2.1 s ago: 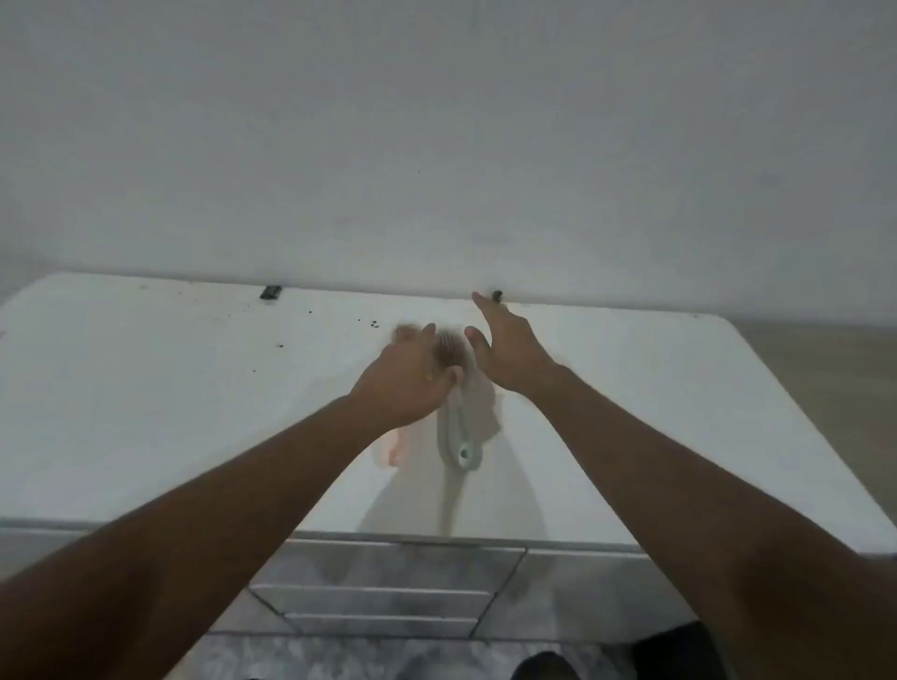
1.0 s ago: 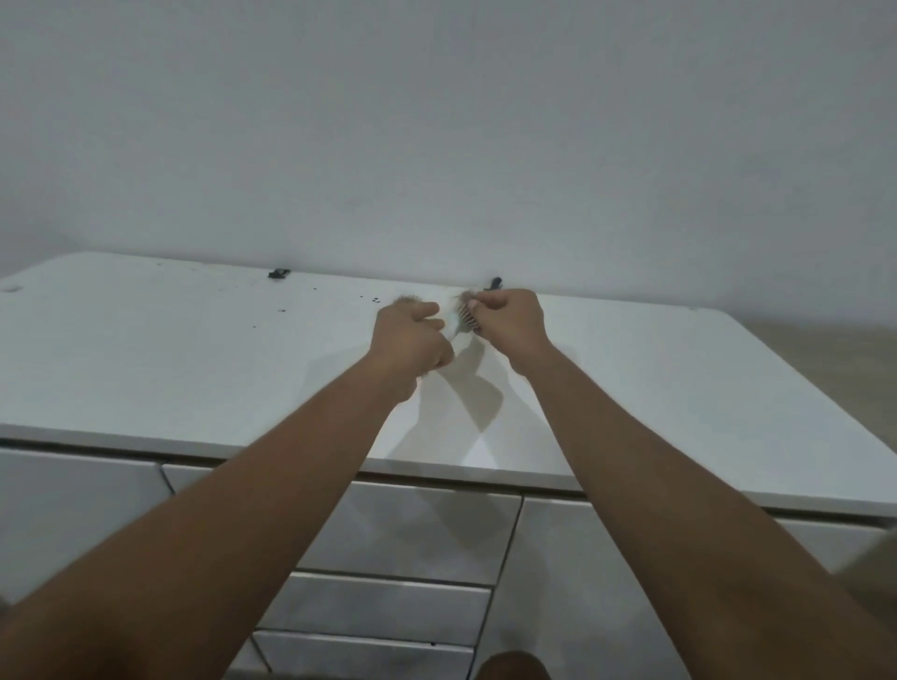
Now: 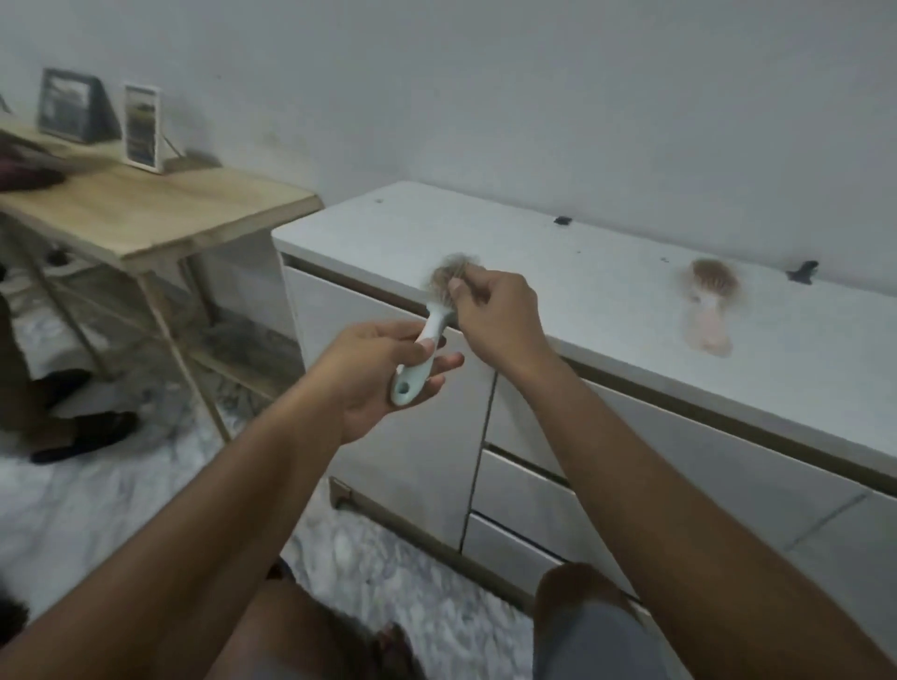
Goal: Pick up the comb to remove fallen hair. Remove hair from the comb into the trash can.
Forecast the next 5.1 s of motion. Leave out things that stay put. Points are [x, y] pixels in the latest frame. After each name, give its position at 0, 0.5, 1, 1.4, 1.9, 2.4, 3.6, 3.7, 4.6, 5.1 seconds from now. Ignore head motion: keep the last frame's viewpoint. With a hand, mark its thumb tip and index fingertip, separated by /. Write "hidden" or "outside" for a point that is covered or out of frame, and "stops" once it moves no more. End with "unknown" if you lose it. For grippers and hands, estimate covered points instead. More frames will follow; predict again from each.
mint green hairbrush: [436, 321] [320, 450] [278, 533] [155, 620] [115, 667] [112, 674] outside outside [116, 670] outside
left hand: [430, 350]/[444, 337] [318, 483]/[332, 461] [292, 570]/[301, 539] [174, 656]/[170, 617] outside/[133, 663] outside/[134, 671] outside outside outside/[129, 656] outside/[109, 671]
right hand: [456, 281]/[447, 288] [343, 413]/[346, 395] [277, 490]/[270, 470] [177, 574]/[165, 554] [131, 615]/[135, 600] [170, 598]/[174, 608] [158, 608]/[163, 621] [159, 607]/[169, 621] [107, 583]/[122, 587] [135, 582]/[142, 570]

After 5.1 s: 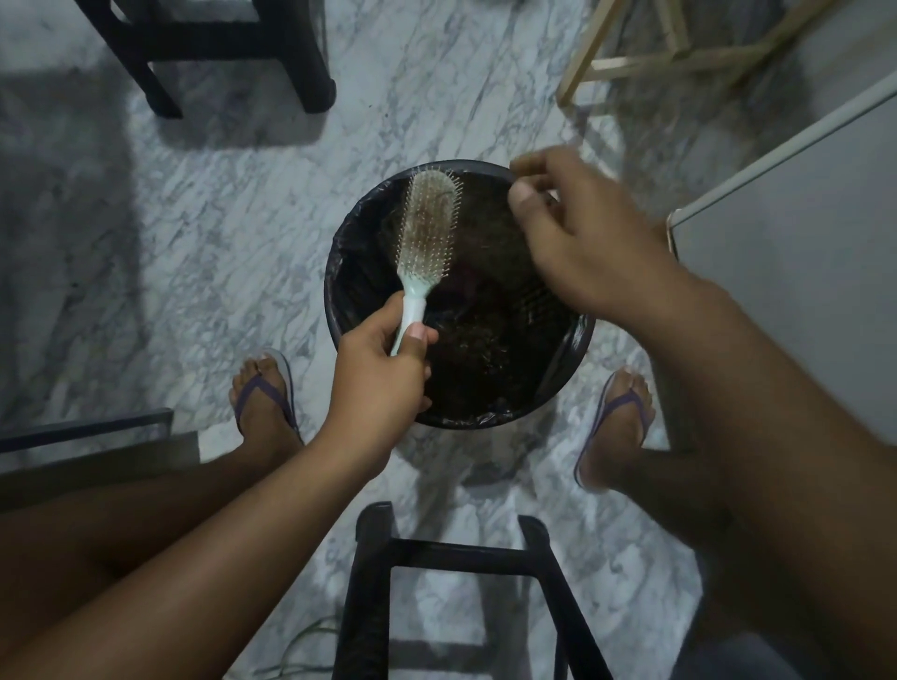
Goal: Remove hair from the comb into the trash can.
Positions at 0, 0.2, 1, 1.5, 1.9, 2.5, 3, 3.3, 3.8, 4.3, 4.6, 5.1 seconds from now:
mint green hairbrush: [416, 287] [435, 288] [400, 292] [417, 288] [380, 303] [401, 277] [424, 291] [406, 296] [424, 294] [434, 306] [424, 304] [431, 298]
left hand: [418, 317]/[433, 282] [432, 327]/[450, 280] [403, 324]/[403, 286] [418, 321]/[436, 281] [386, 327]/[405, 317] [404, 313]/[415, 272] [425, 324]/[440, 290] [409, 329]/[422, 296] [428, 338]/[433, 287] [432, 349]/[439, 301] [425, 349]/[430, 303] [430, 343]/[435, 292]
right hand: [513, 186]/[516, 170] [465, 233]/[482, 166] [548, 238]/[537, 246] [477, 229]/[470, 235] [604, 77]/[568, 99] [523, 264]/[505, 206] [461, 228]/[470, 243] [492, 177]/[487, 192] [427, 269]/[440, 185] [451, 195]/[453, 194] [542, 98]/[531, 116] [463, 210]/[505, 135]

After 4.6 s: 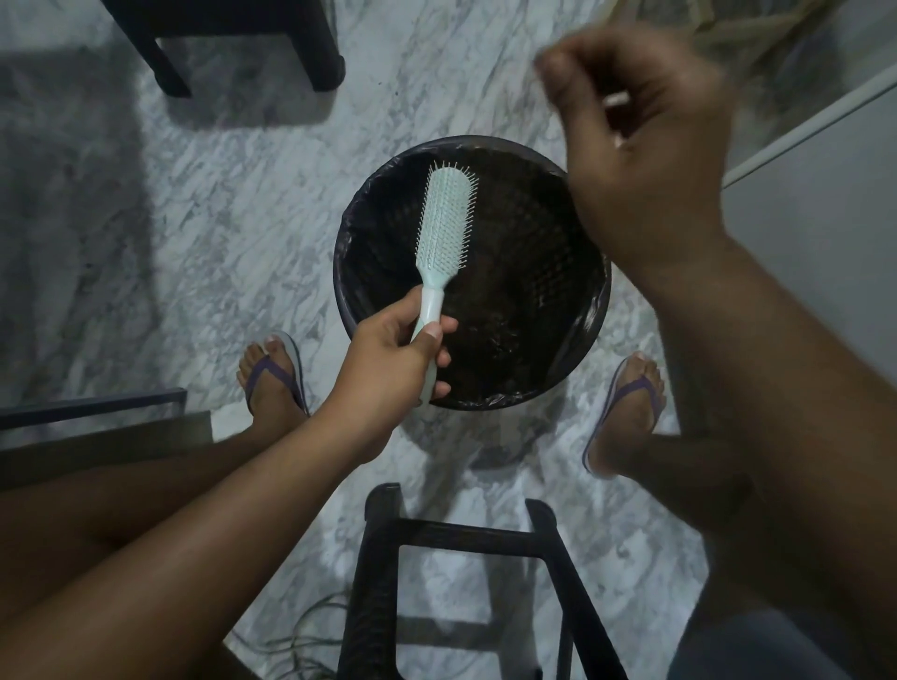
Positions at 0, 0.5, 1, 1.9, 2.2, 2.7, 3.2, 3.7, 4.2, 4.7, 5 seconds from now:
mint green hairbrush: [435, 282] [441, 275] [440, 284] [430, 253] [432, 267] [458, 283] [458, 285] [454, 297] [479, 312] [479, 312] [469, 301]
left hand: [435, 327]/[440, 281] [440, 321]/[446, 269] [439, 330]/[448, 277] [433, 310]/[441, 255] [437, 321]/[440, 267] [457, 336]/[471, 291] [459, 316]/[476, 289] [456, 329]/[468, 304] [478, 355]/[484, 320] [482, 364]/[498, 326] [473, 347]/[493, 314]
right hand: [560, 58]/[549, 79] [475, 182]/[520, 105] [503, 143]/[514, 154] [505, 291]/[497, 291] [460, 166]/[476, 136] [496, 173]/[494, 190] [455, 229]/[477, 144] [562, 93]/[555, 88] [483, 195]/[493, 178] [516, 167]/[532, 158] [558, 129]/[541, 127]

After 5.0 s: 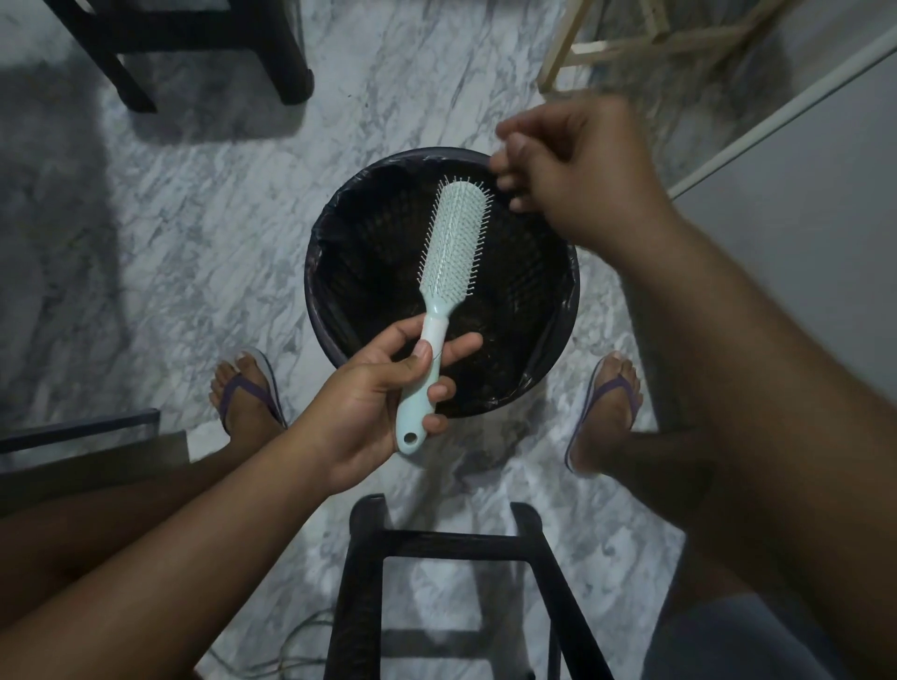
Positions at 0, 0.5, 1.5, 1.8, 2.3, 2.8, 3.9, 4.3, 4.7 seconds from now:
mint green hairbrush: [437, 311] [430, 318] [428, 309] [417, 309] [410, 302] [408, 291] [462, 325] [428, 308] [417, 311]
left hand: [442, 356]/[462, 322] [432, 358]/[448, 328] [421, 347]/[437, 325] [413, 345]/[429, 320] [408, 336]/[426, 313] [409, 327]/[421, 304] [455, 368]/[467, 336] [431, 346]/[447, 318] [417, 346]/[428, 316]
right hand: [515, 141]/[499, 140] [456, 235]/[467, 204] [464, 202]/[495, 243] [476, 173]/[485, 186] [466, 163]/[470, 196] [421, 255]/[438, 269] [488, 147]/[487, 169] [459, 207]/[460, 198] [438, 262]/[447, 220]

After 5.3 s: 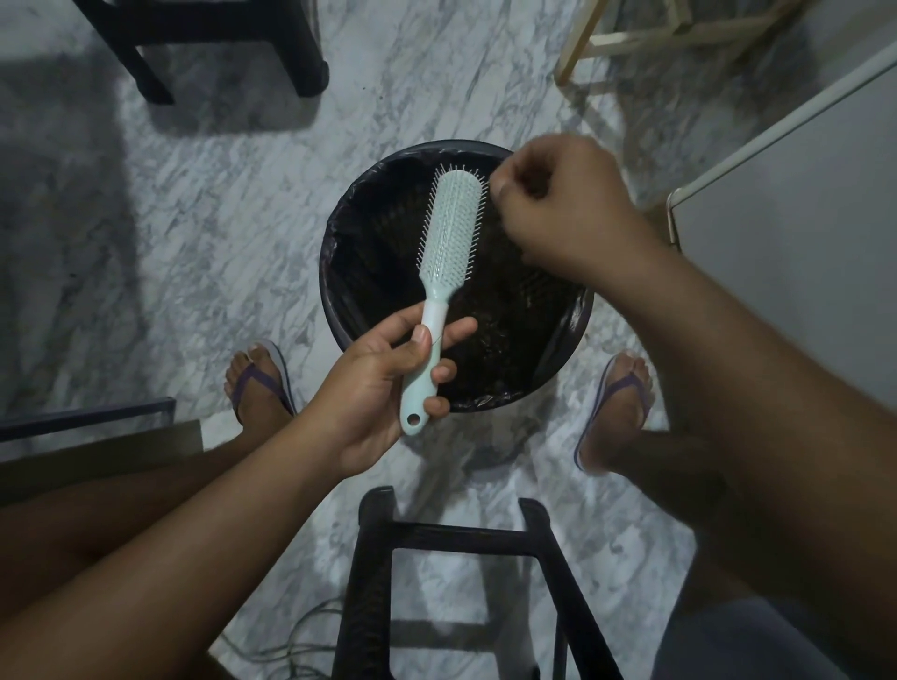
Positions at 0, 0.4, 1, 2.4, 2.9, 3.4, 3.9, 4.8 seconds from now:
mint green hairbrush: [437, 297] [438, 298] [441, 299] [440, 285] [449, 287] [449, 288] [449, 296] [460, 298]
left hand: [438, 337]/[456, 305] [438, 344]/[449, 306] [441, 338]/[457, 306] [442, 324]/[470, 309] [449, 330]/[475, 312] [448, 332]/[478, 313] [444, 339]/[468, 315] [458, 348]/[485, 323]
right hand: [498, 177]/[495, 196] [475, 201]/[492, 230] [439, 215]/[481, 251] [429, 253]/[437, 221] [535, 134]/[516, 169] [547, 136]/[539, 155] [478, 215]/[493, 241] [497, 216]/[493, 207]

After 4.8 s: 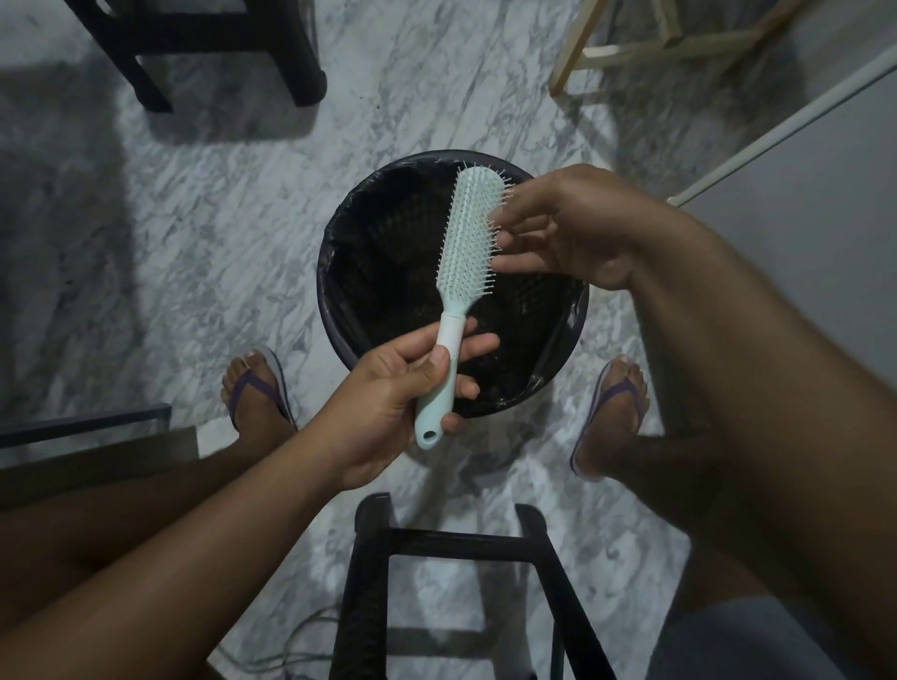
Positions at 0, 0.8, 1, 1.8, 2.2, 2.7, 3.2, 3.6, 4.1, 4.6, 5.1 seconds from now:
mint green hairbrush: [455, 306] [445, 305] [450, 307] [453, 317] [457, 326] [454, 322] [449, 325] [448, 303] [431, 352] [457, 323] outside
left hand: [453, 355]/[480, 330] [446, 348]/[472, 328] [449, 351]/[478, 332] [454, 353]/[479, 334] [457, 365]/[481, 344] [452, 360]/[475, 340] [450, 357]/[479, 339] [446, 338]/[476, 322] [431, 393]/[453, 376] [451, 381]/[467, 345] unknown
right hand: [492, 226]/[488, 217] [475, 207]/[480, 227] [535, 185]/[514, 194] [470, 203]/[471, 154] [456, 232]/[459, 213] [581, 125]/[555, 95] [489, 202]/[492, 187] [463, 200]/[480, 171] [432, 281]/[443, 252] [481, 256]/[491, 222] unknown

